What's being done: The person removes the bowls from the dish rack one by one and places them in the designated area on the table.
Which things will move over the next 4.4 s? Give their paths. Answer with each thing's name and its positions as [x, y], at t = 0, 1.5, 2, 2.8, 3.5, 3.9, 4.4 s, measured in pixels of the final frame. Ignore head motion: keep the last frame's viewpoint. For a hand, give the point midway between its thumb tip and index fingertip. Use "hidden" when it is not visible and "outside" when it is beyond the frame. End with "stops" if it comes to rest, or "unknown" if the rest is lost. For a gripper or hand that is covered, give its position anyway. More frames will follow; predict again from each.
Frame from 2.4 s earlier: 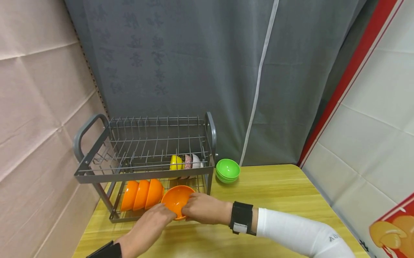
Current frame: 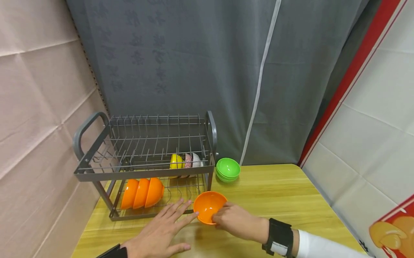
orange bowl: [210, 207] [230, 190] [228, 192] stops
left hand: [196, 231] [208, 234] [214, 238] [211, 239] [210, 239] [207, 238] [204, 234]
right hand: [218, 231] [233, 207] [231, 208] [229, 211] [227, 201] [225, 196] [219, 205]

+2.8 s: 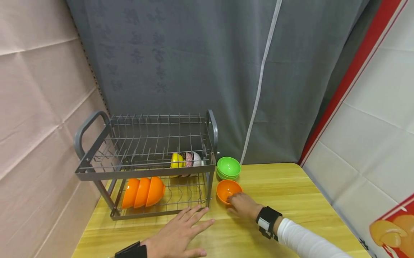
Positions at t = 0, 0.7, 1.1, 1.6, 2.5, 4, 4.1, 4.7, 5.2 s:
left hand: [212, 239] [211, 238] [208, 238] [205, 233] [192, 225] [157, 185] [155, 184] [153, 197] [155, 199]
right hand: [229, 210] [227, 200] [226, 195] [220, 205] [205, 224] [190, 237] [190, 237] [189, 236] [187, 227]

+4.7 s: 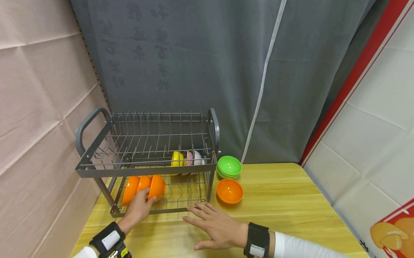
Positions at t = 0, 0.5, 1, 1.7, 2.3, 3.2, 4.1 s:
orange bowl: [157, 188] [157, 189] [162, 189] [166, 189] [163, 189] [166, 190] [174, 193]
left hand: [153, 195] [155, 197] [161, 199] [163, 201] [165, 206] [164, 211] [164, 217]
right hand: [189, 235] [187, 226] [180, 214] [170, 205] [162, 203] [168, 208] [183, 215]

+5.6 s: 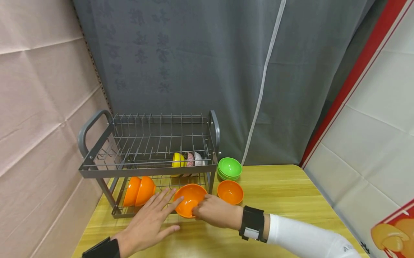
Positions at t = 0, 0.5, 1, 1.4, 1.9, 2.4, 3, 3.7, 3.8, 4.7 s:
orange bowl: [191, 200] [199, 205] [212, 205] [222, 203] [232, 194] [233, 189] [231, 190] stops
left hand: [182, 214] [183, 217] [184, 217] [188, 218] [195, 221] [198, 224] stops
right hand: [198, 221] [205, 227] [218, 229] [227, 225] [235, 213] [236, 208] [233, 208] [232, 212] [232, 211] [228, 202]

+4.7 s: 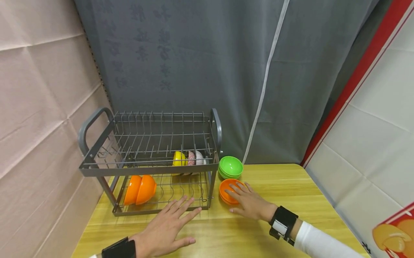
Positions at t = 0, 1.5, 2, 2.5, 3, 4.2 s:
left hand: [200, 226] [186, 218] [180, 215] [173, 211] [162, 203] [147, 184]
right hand: [230, 202] [206, 217] [198, 215] [192, 219] [184, 223] [183, 225]

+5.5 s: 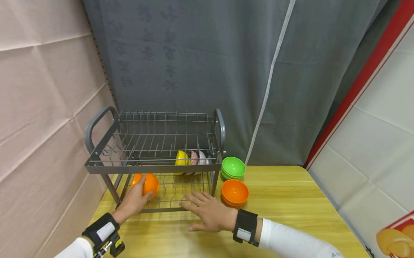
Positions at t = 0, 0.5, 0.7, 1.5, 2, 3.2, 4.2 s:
orange bowl: [151, 186] [151, 186] [152, 186] [162, 190] [162, 190] [173, 192] [180, 194]
left hand: [148, 184] [147, 186] [148, 185] [159, 194] [161, 201] [169, 213] [177, 212]
right hand: [184, 218] [179, 209] [179, 206] [179, 198] [176, 196] [178, 214] [187, 215]

